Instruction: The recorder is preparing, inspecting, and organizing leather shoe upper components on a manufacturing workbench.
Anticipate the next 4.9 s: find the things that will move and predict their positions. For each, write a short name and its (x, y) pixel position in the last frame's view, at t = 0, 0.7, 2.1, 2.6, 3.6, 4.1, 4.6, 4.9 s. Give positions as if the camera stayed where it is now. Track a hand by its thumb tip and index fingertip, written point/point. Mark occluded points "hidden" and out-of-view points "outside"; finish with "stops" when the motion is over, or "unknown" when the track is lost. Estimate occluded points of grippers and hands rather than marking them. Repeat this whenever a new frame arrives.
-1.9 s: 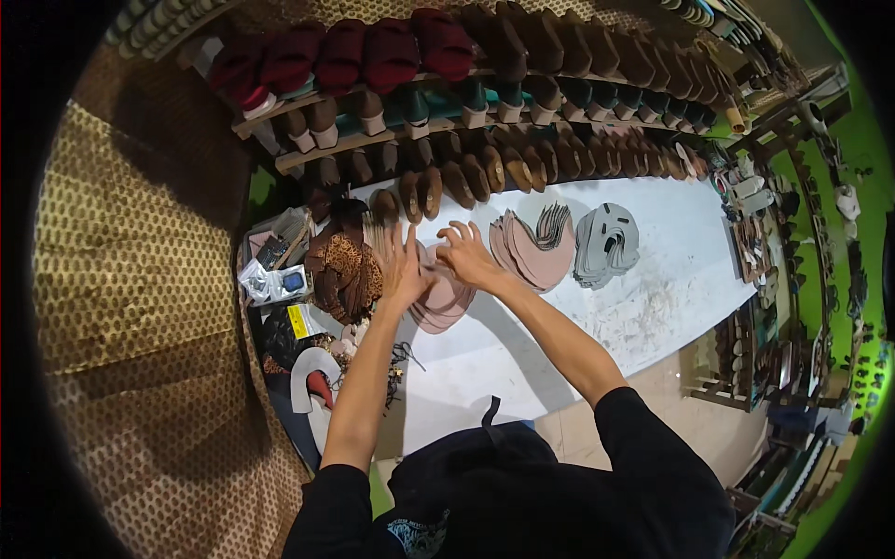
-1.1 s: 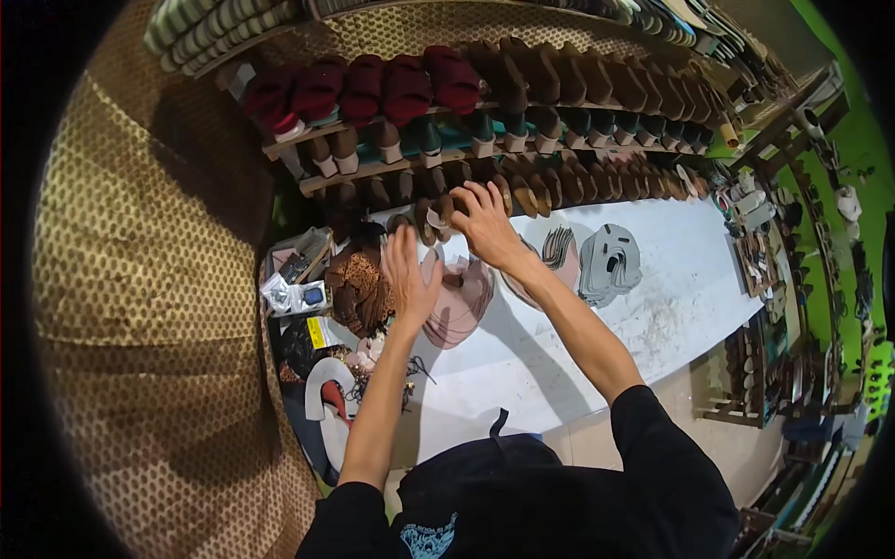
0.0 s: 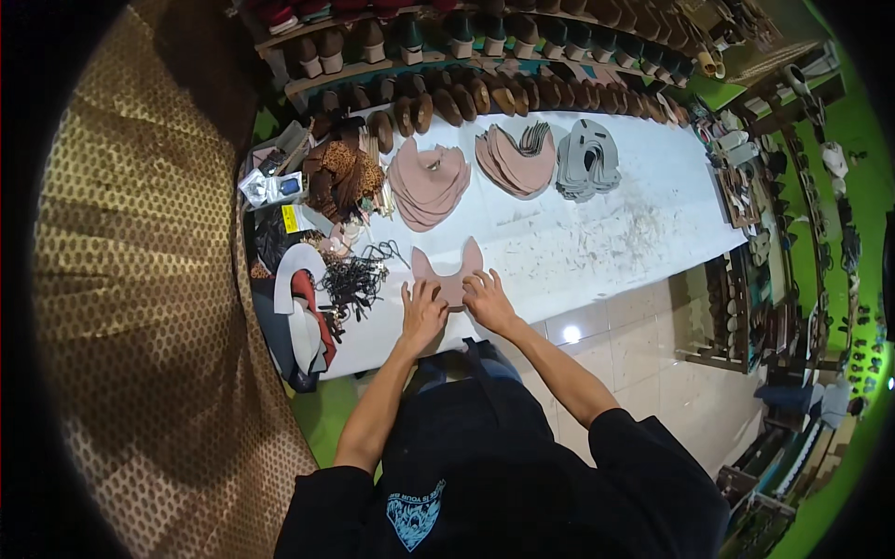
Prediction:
pink U-shaped leather shoe upper: (449, 285) (452, 304) stops
left hand: (446, 309)/(445, 305) (447, 337)/(447, 318) (332, 279)/(330, 270) (322, 289)/(320, 282) (337, 279)/(330, 278) (336, 249)/(340, 245) (345, 268)/(341, 258) (343, 280)/(339, 258)
right hand: (469, 304)/(470, 300) (470, 319)/(469, 313) (368, 279)/(366, 272) (368, 279)/(368, 272) (384, 276)/(377, 271) (343, 252)/(346, 244) (335, 230)/(344, 218) (331, 228)/(340, 216)

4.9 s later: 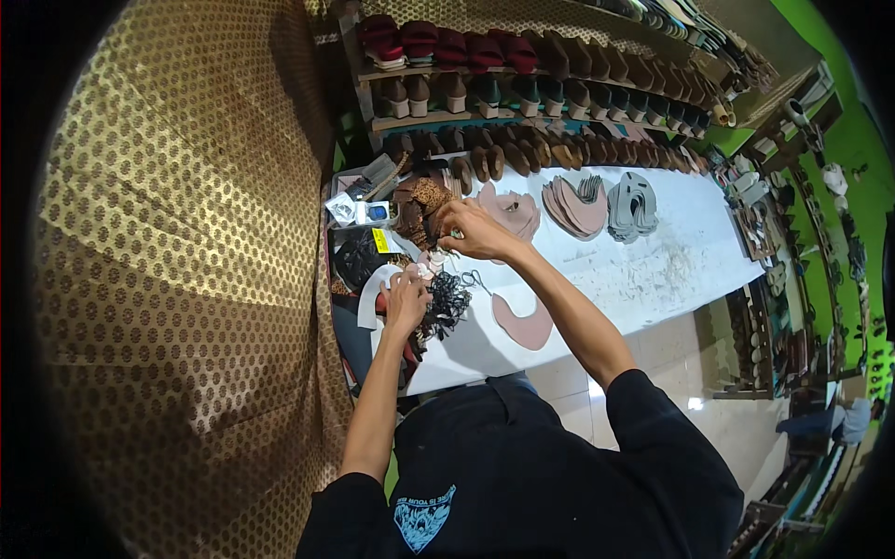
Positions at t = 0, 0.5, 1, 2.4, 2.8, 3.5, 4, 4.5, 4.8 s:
thin black trim strip: (435, 253) (447, 255) (490, 263) (561, 311) (561, 312) (560, 308) (550, 311) (535, 305) (534, 306)
left hand: (427, 303)/(424, 282) (444, 268)/(442, 267) (455, 280)/(455, 277) (530, 325)/(531, 317) (530, 325)/(530, 318) (518, 321)/(516, 318) (488, 326)/(485, 313) (491, 319)/(485, 303) (489, 321)/(486, 302)
right hand: (442, 245)/(448, 237) (455, 258)/(458, 247) (527, 259)/(532, 253) (540, 327)/(538, 320) (538, 324)/(535, 319) (528, 320)/(529, 313) (513, 321)/(515, 316) (494, 305)/(496, 302) (494, 304)/(494, 301)

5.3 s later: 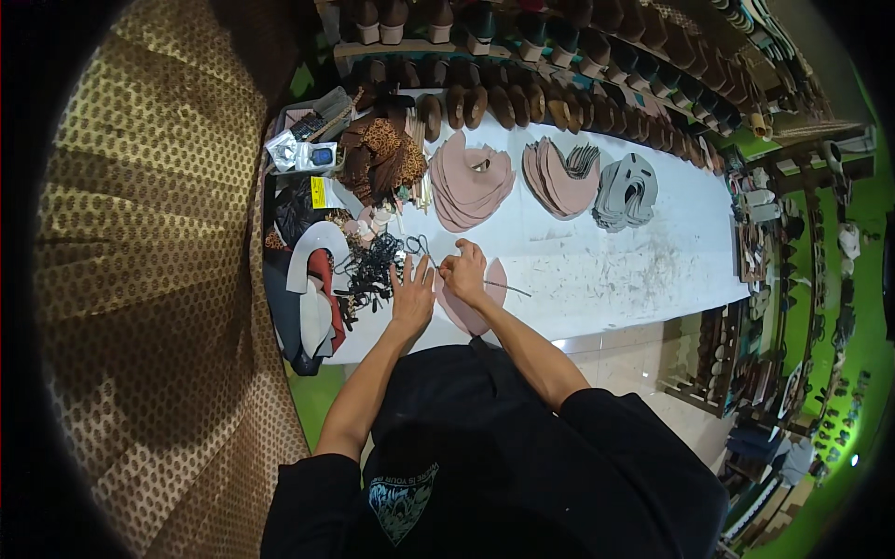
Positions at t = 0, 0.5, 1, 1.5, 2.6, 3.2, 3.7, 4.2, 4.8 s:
thin black trim strip: (487, 282) (487, 282) (474, 285) (464, 292) (461, 302) (465, 299) (466, 298) (463, 297) (470, 298)
left hand: (432, 294)/(435, 270) (435, 288)/(439, 266) (442, 275)/(435, 269) (446, 273)/(437, 268) (451, 285)/(435, 266) (456, 292)/(436, 265) (453, 289)/(442, 258) (412, 279)/(410, 276) (467, 302)/(467, 297)
right hand: (441, 271)/(444, 268) (442, 276)/(448, 270) (456, 287)/(465, 277) (462, 298)/(472, 288) (464, 315)/(472, 308) (478, 306)/(485, 303) stops

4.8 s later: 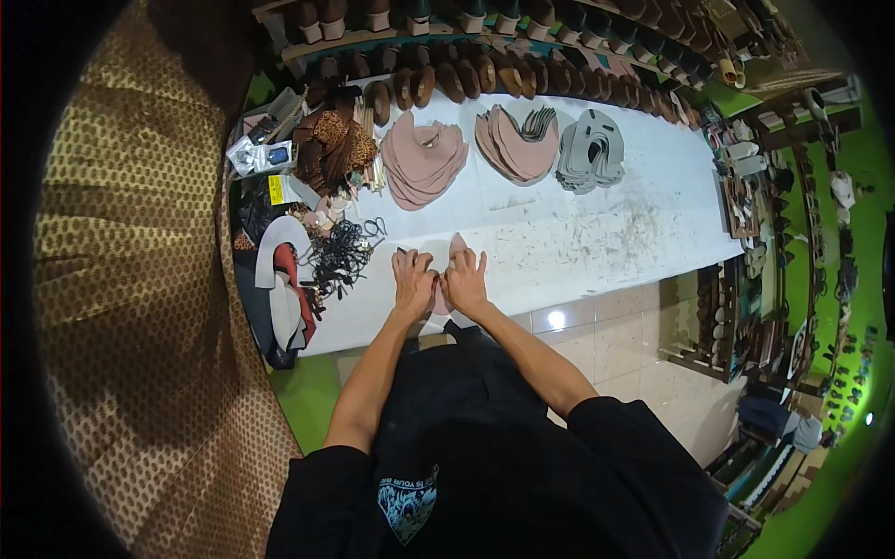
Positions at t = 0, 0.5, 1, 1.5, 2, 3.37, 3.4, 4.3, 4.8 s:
pink U-shaped leather shoe upper: (439, 296) (446, 294) (447, 292) (450, 289) (451, 287) (454, 283) stops
thin black trim strip: (438, 277) (443, 276) (440, 272) (446, 270) (446, 270) (447, 267) (447, 267) (448, 257) (447, 255)
left hand: (435, 281)/(435, 276) (432, 279)/(433, 276) (430, 275)/(430, 269) (442, 277)/(441, 270) (445, 273)/(441, 271) (449, 267)/(442, 266) (449, 267)/(442, 265) (449, 267)/(445, 257) (450, 259)/(448, 254)
right hand: (444, 280)/(451, 277) (459, 275)/(466, 265) (458, 265)/(462, 257) (457, 266)/(462, 259) (454, 268)/(459, 259) (454, 254)/(458, 245) (454, 254)/(459, 245) (451, 243)/(451, 234) (458, 248)/(460, 234)

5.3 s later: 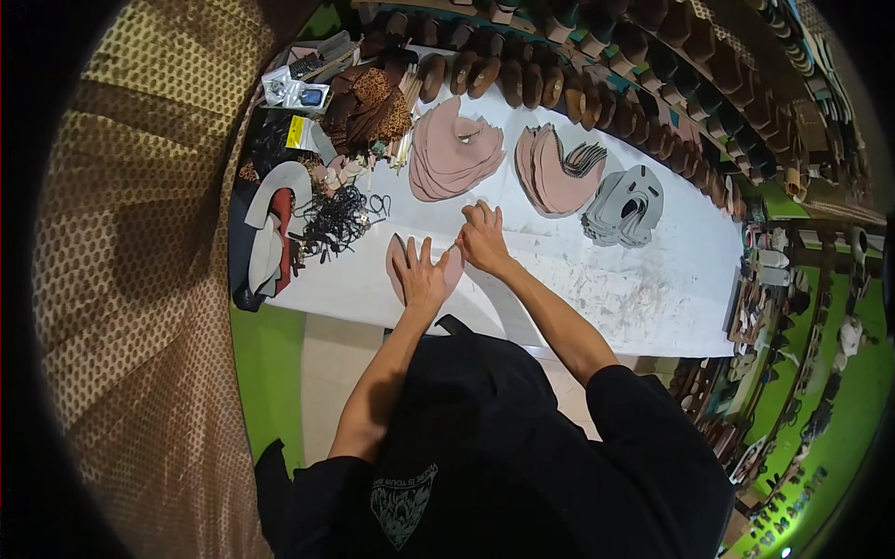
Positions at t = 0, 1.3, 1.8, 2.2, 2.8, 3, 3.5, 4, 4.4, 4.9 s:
pink U-shaped leather shoe upper: (441, 284) (423, 289) (420, 290) (419, 290) (417, 288) (416, 289) (421, 288) (435, 285) (508, 259) (560, 189)
thin black trim strip: (447, 253) (423, 271) (422, 269) (422, 272) (420, 271) (420, 272) (424, 272) (438, 270) (515, 248) (571, 170)
left hand: (442, 264)/(446, 254) (394, 274)/(388, 256) (414, 265)/(390, 223) (418, 270)/(403, 221) (401, 242)/(402, 215) (396, 254)/(401, 227) (397, 255)/(389, 239) (408, 254)/(407, 248) (478, 233)/(475, 229) (531, 149)/(526, 132)
right hand: (460, 242)/(465, 239) (452, 262)/(474, 241) (427, 269)/(476, 251) (427, 271)/(480, 250) (428, 272)/(481, 252) (427, 271)/(480, 251) (456, 271)/(474, 263) (482, 271)/(486, 269) (543, 263)/(549, 260) (604, 184)/(612, 174)

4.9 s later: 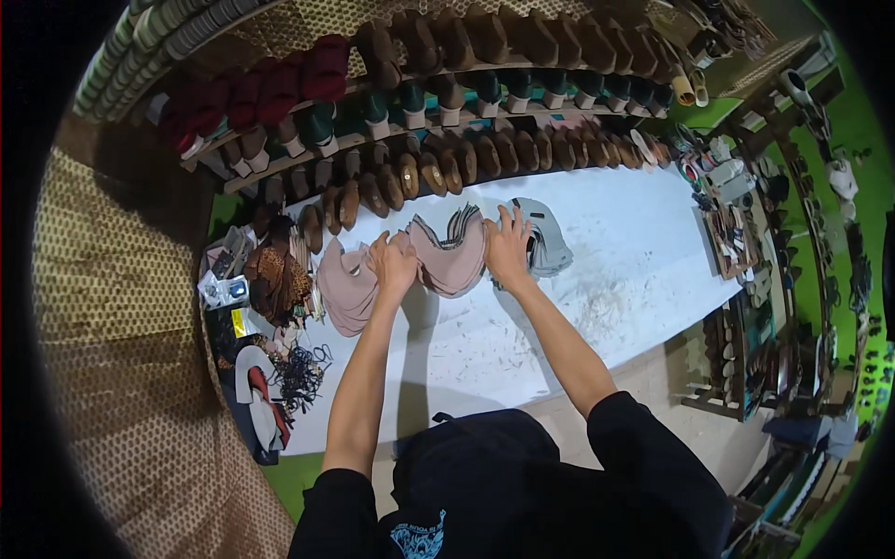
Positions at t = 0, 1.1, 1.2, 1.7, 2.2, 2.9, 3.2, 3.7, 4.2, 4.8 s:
pink U-shaped leather shoe upper: (345, 286) (349, 287) (344, 288) (341, 284) (323, 233) (311, 242) (360, 346) (385, 396) stops
left hand: (408, 249)/(399, 236) (346, 318)/(341, 297) (349, 319)/(339, 294) (351, 316)/(326, 285) (325, 242)/(313, 219) (298, 250)/(298, 239) (358, 358)/(357, 353) (388, 415)/(386, 408) (390, 418)/(388, 413) (394, 422)/(383, 405)
right hand: (489, 238)/(491, 224) (369, 306)/(366, 298) (359, 310)/(358, 303) (354, 303)/(347, 290) (345, 231)/(337, 220) (335, 234)/(332, 230) (388, 350)/(387, 346) (411, 406)/(413, 400) (412, 411)/(412, 401) (412, 414)/(413, 395)

